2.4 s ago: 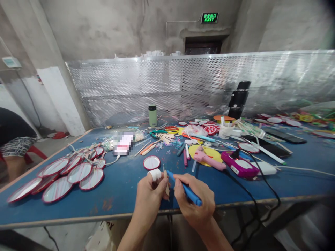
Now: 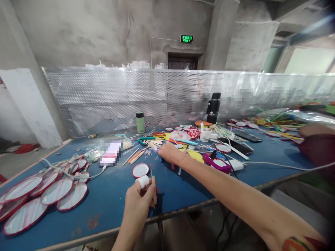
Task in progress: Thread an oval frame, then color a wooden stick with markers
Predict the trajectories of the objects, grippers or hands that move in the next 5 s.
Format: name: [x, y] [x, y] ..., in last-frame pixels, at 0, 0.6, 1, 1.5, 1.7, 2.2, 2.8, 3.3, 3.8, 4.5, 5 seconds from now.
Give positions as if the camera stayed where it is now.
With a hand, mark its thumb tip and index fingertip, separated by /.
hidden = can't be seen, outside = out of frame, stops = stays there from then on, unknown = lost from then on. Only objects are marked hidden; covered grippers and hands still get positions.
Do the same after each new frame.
pink marker: [173, 167] [171, 165] [172, 154] [173, 165] [181, 165] [173, 178] [176, 183] [172, 185] stops
right hand: [162, 153]/[163, 156] [169, 164]/[173, 167] [170, 153]/[171, 153] [177, 161]/[176, 163] [177, 160]/[177, 163] [169, 176]/[166, 177] [169, 182]/[166, 182] stops

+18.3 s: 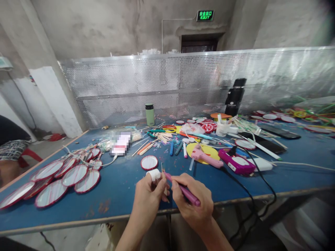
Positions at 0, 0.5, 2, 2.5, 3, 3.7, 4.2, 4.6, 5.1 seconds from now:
pink marker: [183, 189] [183, 188] [183, 187] [183, 185] [182, 178] [179, 179] stops
left hand: [170, 176]/[167, 186] [170, 176]/[167, 185] [169, 177]/[167, 183] [169, 176]/[166, 183] [168, 176]/[165, 181] [168, 176]/[165, 180] [168, 176]/[166, 180] [168, 175]/[166, 179] [168, 176]/[165, 181]
right hand: [176, 181]/[170, 183] [175, 182]/[171, 182] [177, 180]/[172, 182] [177, 179]/[172, 183] [178, 173]/[175, 177] [174, 175]/[171, 177] stops

